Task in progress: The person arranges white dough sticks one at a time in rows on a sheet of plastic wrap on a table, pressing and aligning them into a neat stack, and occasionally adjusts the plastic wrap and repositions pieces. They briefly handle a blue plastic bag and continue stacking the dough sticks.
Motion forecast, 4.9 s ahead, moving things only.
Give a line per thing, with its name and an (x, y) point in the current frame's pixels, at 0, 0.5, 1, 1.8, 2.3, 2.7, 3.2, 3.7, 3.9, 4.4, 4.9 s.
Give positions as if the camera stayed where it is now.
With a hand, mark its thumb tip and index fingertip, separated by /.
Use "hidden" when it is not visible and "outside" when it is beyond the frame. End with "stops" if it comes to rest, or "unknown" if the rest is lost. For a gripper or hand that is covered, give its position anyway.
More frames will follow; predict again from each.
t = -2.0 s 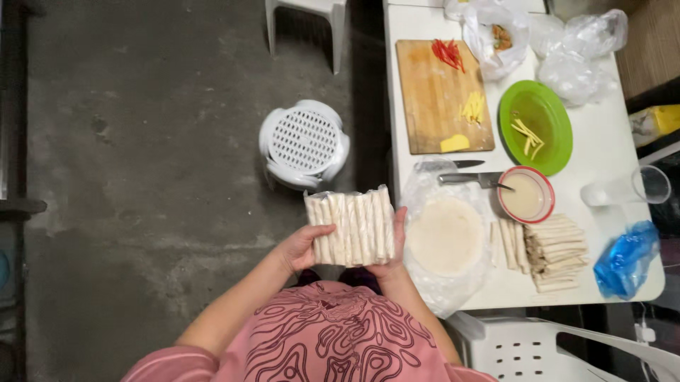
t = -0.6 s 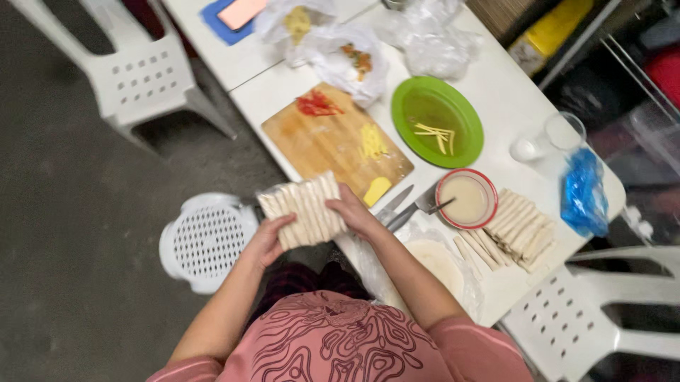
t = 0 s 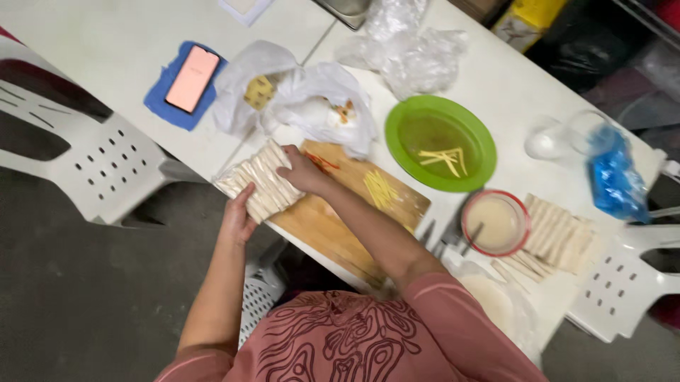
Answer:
plastic-wrapped pack of dough sticks: (260, 181) (247, 168) (247, 158) stops
blue plastic bag: (616, 177) (616, 177) (616, 177) (616, 177) (616, 177) (616, 177) (647, 229) (589, 380) outside outside (634, 262)
left hand: (251, 185)/(256, 177) (234, 168)/(225, 166) (250, 160)/(211, 139) (461, 348)/(474, 336) (461, 356)/(466, 339) (539, 351)/(541, 341) (611, 335)/(577, 293) outside outside outside (617, 273)/(603, 253)
right hand: (276, 169)/(280, 146) (256, 142)/(255, 118) (415, 194)/(416, 189) (519, 330)/(525, 326) (581, 297)/(576, 304) (599, 212)/(654, 186) (657, 279)/(668, 274) outside outside outside outside

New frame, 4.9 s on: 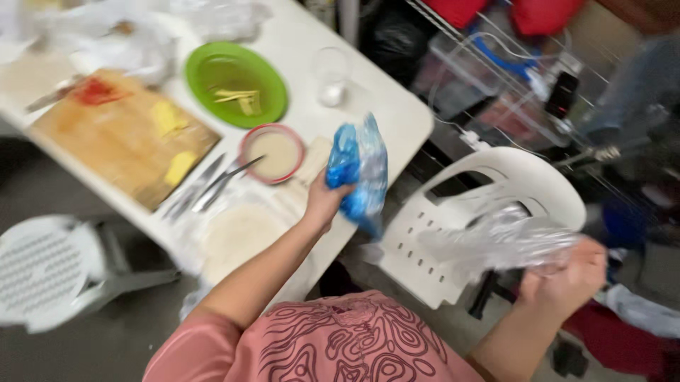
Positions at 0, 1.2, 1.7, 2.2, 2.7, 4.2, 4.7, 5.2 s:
blue plastic bag: (358, 172) (386, 129) stops
clear plastic bag: (499, 242) (317, 241) (252, 292) (251, 285) (232, 301) (255, 298) (261, 263) (263, 255)
left hand: (351, 186)/(345, 171) (294, 244)/(306, 243) (171, 321)/(172, 295) (174, 289)/(168, 297) (187, 302)/(171, 314) (247, 314)/(252, 310) (228, 279)/(215, 250) (244, 283)/(239, 271)
right hand: (575, 245)/(569, 252) (346, 218)/(342, 214) (321, 229)/(325, 231) (316, 221)/(324, 218) (261, 264)/(266, 265) (292, 269)/(270, 256) (294, 243)/(289, 208) (332, 166)/(350, 172)

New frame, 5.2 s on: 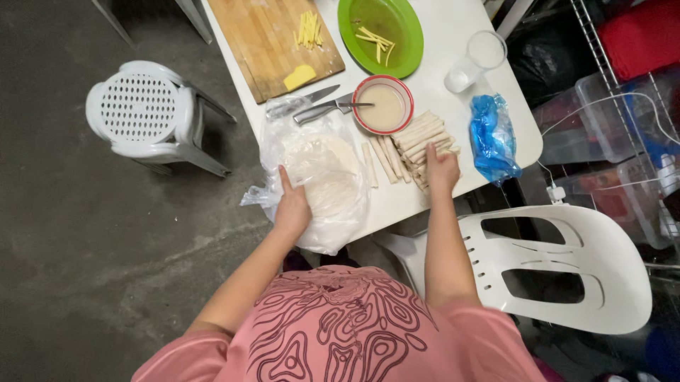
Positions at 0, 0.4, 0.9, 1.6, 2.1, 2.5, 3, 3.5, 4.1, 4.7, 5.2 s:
small bunch of white dough sticks: (438, 152) (434, 149) (368, 203) (345, 170) (346, 165) (343, 162) (341, 152) stops
left hand: (300, 203)/(300, 191) (308, 206)/(316, 182) (311, 204)/(325, 177) (324, 217)/(336, 203) (310, 200)/(315, 198) (317, 195)/(311, 185) (304, 193)/(301, 190) (303, 198)/(300, 189) (300, 194)/(298, 185) (312, 210)/(321, 203) (312, 213)/(324, 204)
right hand: (426, 145)/(437, 160) (423, 148)/(431, 160) (377, 214)/(371, 204) (337, 181)/(348, 148) (343, 178)/(337, 163) (339, 201)/(330, 180) (321, 186)/(330, 157) (337, 209)/(333, 194) (335, 202)/(343, 187) (379, 206)/(379, 204) (429, 148)/(444, 166)

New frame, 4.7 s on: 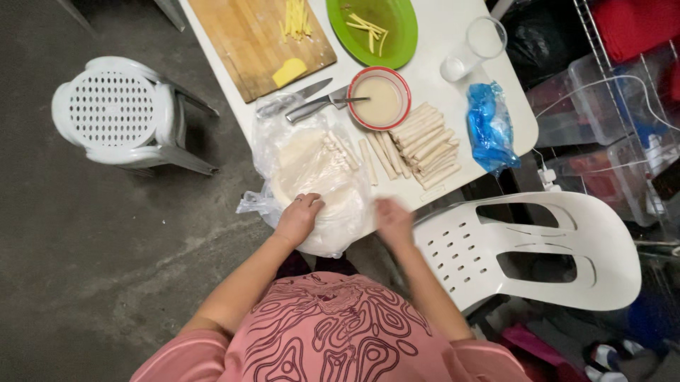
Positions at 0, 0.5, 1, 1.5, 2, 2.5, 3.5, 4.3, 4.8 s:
small bunch of white dough sticks: hidden (437, 143) (438, 143) (362, 225) (332, 164) (325, 151) stops
small bunch of white dough sticks: (382, 155) (382, 155) (382, 155) (382, 155) (382, 155) (382, 155) (381, 154) (377, 210) (316, 168)
left hand: (312, 213)/(321, 205) (312, 216)/(324, 205) (312, 216)/(323, 201) (318, 209)/(330, 185) (323, 218)/(335, 197) (317, 222)/(332, 200) (316, 220)/(331, 205) (316, 217)/(329, 196) (318, 221)/(336, 197)
right hand: (380, 204)/(379, 201) (427, 141)/(442, 158) (425, 145)/(447, 150) (366, 237)/(370, 225) (323, 162)/(323, 153) (330, 176)/(331, 160) (383, 168)/(393, 158) (385, 223)/(384, 217) (328, 181)/(325, 180)

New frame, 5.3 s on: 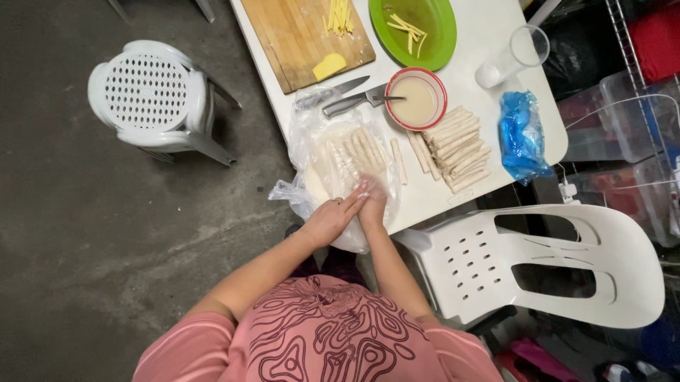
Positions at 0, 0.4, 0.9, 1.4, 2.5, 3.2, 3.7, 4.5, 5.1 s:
small bunch of white dough sticks: hidden hidden hidden (468, 177) (475, 165) (390, 237) (336, 167) stops
left hand: (343, 217)/(362, 196) (337, 218)/(358, 197) (334, 219)/(357, 194) (335, 220)/(356, 197) (343, 218)/(357, 204) (341, 213)/(355, 193) (343, 216)/(358, 197) (350, 232)/(370, 214) (356, 231)/(379, 211)
right hand: (367, 182)/(361, 177) (360, 183)/(358, 180) (343, 179)/(351, 179) (338, 166)/(348, 169) (452, 163)/(461, 170) (390, 256)/(383, 250) (333, 182)/(338, 169) (345, 206)/(342, 194) (345, 197)/(345, 190)

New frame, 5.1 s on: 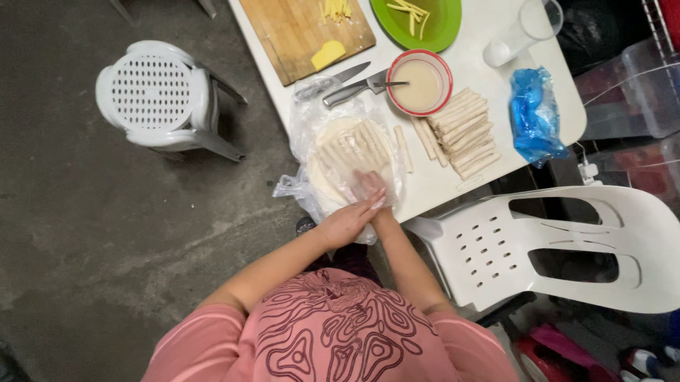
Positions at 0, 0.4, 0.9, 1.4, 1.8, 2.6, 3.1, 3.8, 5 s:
small bunch of white dough sticks: hidden (479, 164) (479, 164) (477, 158) (473, 158) (389, 251) (376, 233) (374, 231) (374, 224)
left hand: (361, 222)/(383, 201) (340, 212)/(333, 192) (324, 160)/(320, 165) (327, 161)/(317, 165) (320, 164)/(305, 156) (348, 221)/(361, 204) (353, 206)/(351, 177) (364, 185)/(352, 156) (358, 222)/(356, 214)
right hand: (351, 188)/(350, 181) (383, 217)/(377, 210) (469, 159)/(476, 170) (459, 154)/(466, 164) (467, 156)/(475, 161) (392, 256)/(384, 249) (373, 237)/(376, 223) (375, 242)/(376, 222) (371, 223)/(371, 210)

